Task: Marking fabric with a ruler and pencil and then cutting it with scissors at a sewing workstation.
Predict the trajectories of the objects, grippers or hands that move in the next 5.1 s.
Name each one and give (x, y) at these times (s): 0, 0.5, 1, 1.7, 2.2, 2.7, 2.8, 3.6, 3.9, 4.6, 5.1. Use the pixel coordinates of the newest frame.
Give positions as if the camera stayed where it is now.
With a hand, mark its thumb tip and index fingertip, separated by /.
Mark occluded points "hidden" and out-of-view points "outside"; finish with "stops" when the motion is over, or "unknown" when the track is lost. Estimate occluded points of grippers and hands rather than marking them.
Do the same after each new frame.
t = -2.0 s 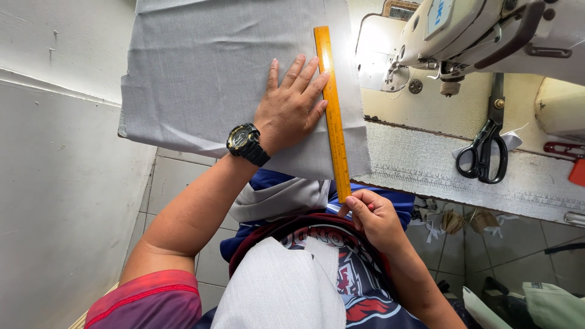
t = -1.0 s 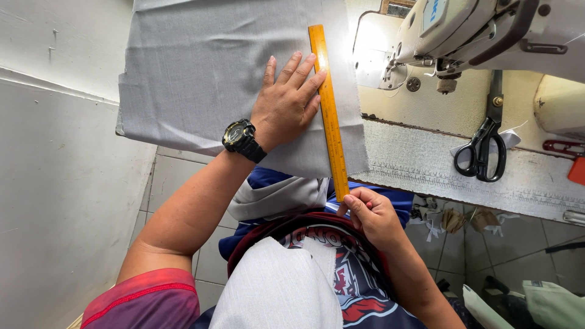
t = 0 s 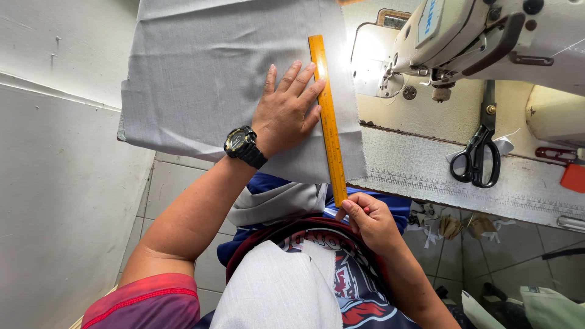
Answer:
orange ruler: (327, 121) (328, 122) (331, 125) (331, 126) (330, 123) (331, 123) (331, 122) (330, 147) (336, 190) (494, 186) (525, 131)
yellow pencil: hidden hidden (380, 106) (353, 74) (374, 198) (363, 118) (357, 113) (385, 209) (362, 241) (533, 255) (528, 166)
left hand: (320, 108)/(324, 81) (338, 138)/(319, 86) (337, 139)/(320, 85) (337, 137)/(320, 72) (339, 137)/(320, 70) (336, 138)/(329, 69) (336, 137)/(329, 68) (333, 154)/(329, 87) (329, 181)/(327, 117) (324, 83)/(295, 37) (322, 77)/(294, 33)
right hand: (343, 200)/(338, 214) (350, 204)/(345, 214) (401, 111)/(384, 109) (356, 87)/(348, 75) (379, 220)/(367, 205) (364, 135)/(355, 118) (359, 132)/(349, 116) (366, 213)/(364, 215) (345, 241)/(348, 251) (516, 253)/(505, 246) (521, 170)/(528, 164)

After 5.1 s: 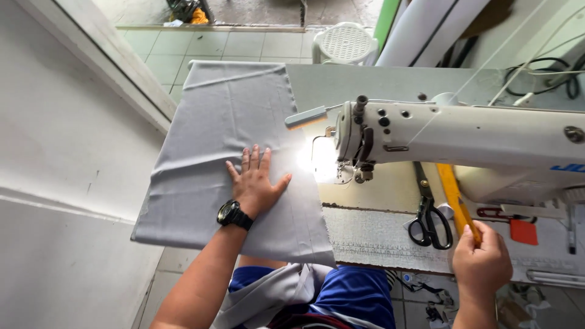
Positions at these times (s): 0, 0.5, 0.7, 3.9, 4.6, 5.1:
grey fabric panel: (236, 164) (236, 164) (236, 164) (231, 175) (224, 171) (224, 171)
yellow pencil: (472, 225) (466, 214) (465, 213) (467, 223) stops
black tailor's scissors: (427, 207) (427, 207) (427, 207) (338, 281) (341, 288) (338, 282)
left hand: (290, 175)/(268, 149) (289, 176)/(268, 150) (290, 175)/(269, 149) (273, 125)/(254, 117) (290, 161)/(273, 133) (290, 160)/(272, 135)
right hand: (471, 230)/(474, 224) (474, 230)/(475, 228) (472, 230)/(471, 225) (342, 328)/(347, 295) outside/(351, 299) (340, 327)/(348, 292)

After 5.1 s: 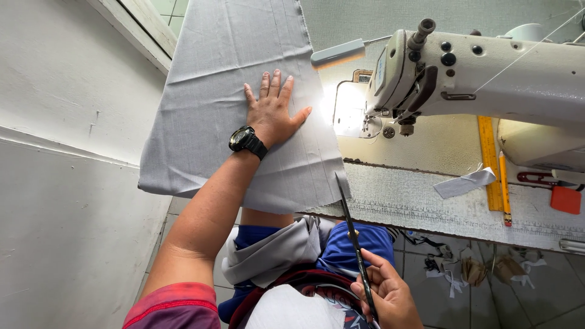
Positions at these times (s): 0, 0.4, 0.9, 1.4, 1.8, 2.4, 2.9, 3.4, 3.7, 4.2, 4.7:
grey fabric panel: (245, 114) (245, 114) (245, 114) (245, 114) (240, 145) (238, 147) (239, 146) (240, 146) (238, 147) (244, 144) (243, 145)
left hand: (310, 108)/(290, 78) (310, 109)/(290, 78) (310, 109)/(290, 78) (309, 111)/(291, 80) (311, 117)/(292, 86) (313, 127)/(294, 94) (316, 141)/(297, 106) (319, 155)/(299, 120) (323, 167)/(302, 132) (304, 151)/(289, 122) (308, 167)/(292, 135)
right hand: (355, 284)/(364, 251) (354, 283)/(361, 250) (355, 281)/(360, 250) (354, 282)/(359, 249) (349, 276)/(353, 244) (348, 278)/(353, 246) stops

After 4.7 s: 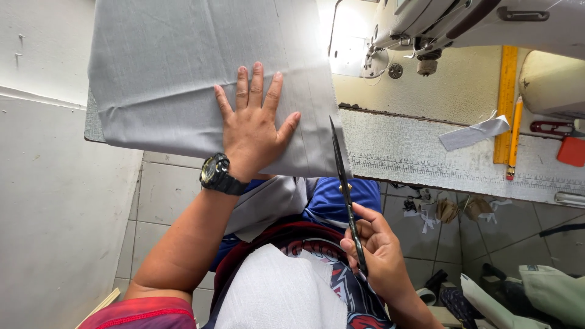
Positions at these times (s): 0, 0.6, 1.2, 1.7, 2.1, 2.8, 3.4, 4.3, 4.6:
grey fabric panel: (215, 87) (214, 90) (215, 84) (216, 90) (217, 90) (212, 62) (212, 62) (212, 62) (221, 96)
left hand: (299, 114)/(279, 73) (305, 141)/(285, 100) (290, 98)/(270, 61) (294, 117)/(273, 80) (295, 125)/(274, 87) (296, 110)/(280, 73) (297, 109)/(280, 70) (296, 113)/(281, 74) (296, 117)/(278, 79)

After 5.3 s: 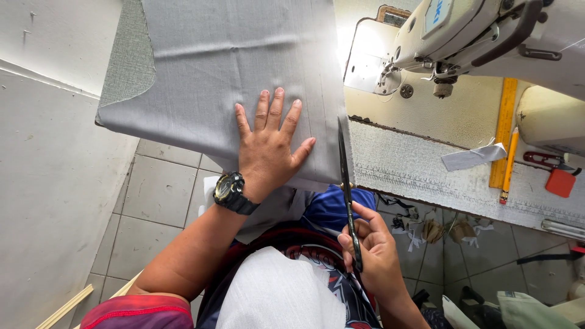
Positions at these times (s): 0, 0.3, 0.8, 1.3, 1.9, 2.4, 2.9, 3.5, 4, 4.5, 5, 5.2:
grey fabric panel: (239, 96) (239, 97) (245, 95) (246, 98) (250, 106) (260, 103) (261, 106) (256, 117) (262, 123) (259, 128) (252, 127) (258, 135)
black tailor's scissors: (347, 192) (346, 188) (346, 193) (345, 190) (343, 181) (339, 179) (339, 187) (336, 179) (334, 172) (335, 164) (335, 148) (336, 135)
left hand: (314, 140)/(300, 102) (314, 147)/(299, 111) (303, 112)/(290, 81) (305, 123)/(290, 92) (308, 146)/(295, 114) (308, 163)/(296, 132) (317, 124)/(314, 99) (319, 146)/(312, 119) (321, 158)/(314, 131) (319, 170)/(313, 142) (319, 174)/(314, 146) (318, 178)/(313, 151)
right hand: (341, 236)/(350, 205) (338, 230)/(346, 199) (342, 238)/(349, 206) (338, 235)/(347, 204) (336, 222)/(343, 193) (332, 221)/(341, 192) (333, 231)/(341, 200) (326, 223)/(337, 193) (324, 215)/(335, 185) (323, 204)/(334, 177) (325, 184)/(337, 159) (326, 166)/(336, 143)

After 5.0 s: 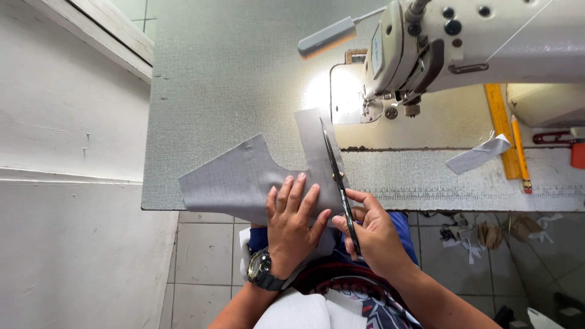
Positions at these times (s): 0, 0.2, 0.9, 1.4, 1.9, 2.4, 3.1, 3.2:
grey fabric panel: (261, 185) (267, 190) (234, 175) (241, 151) (238, 157) (234, 152) stops
black tailor's scissors: (338, 183) (335, 171) (343, 175) (445, 216) (450, 154) stops
left hand: (328, 210)/(317, 186) (328, 215)/(317, 191) (272, 152)/(254, 132) (260, 89)/(246, 73) (258, 94)/(245, 79) (260, 92)/(245, 77) stops
right hand: (335, 218)/(342, 192) (331, 202)/(337, 179) (344, 211)/(347, 179) (446, 258)/(453, 226) (404, 217)/(401, 214) (361, 238)/(352, 230) (415, 241)/(417, 250) (404, 238)/(413, 222)

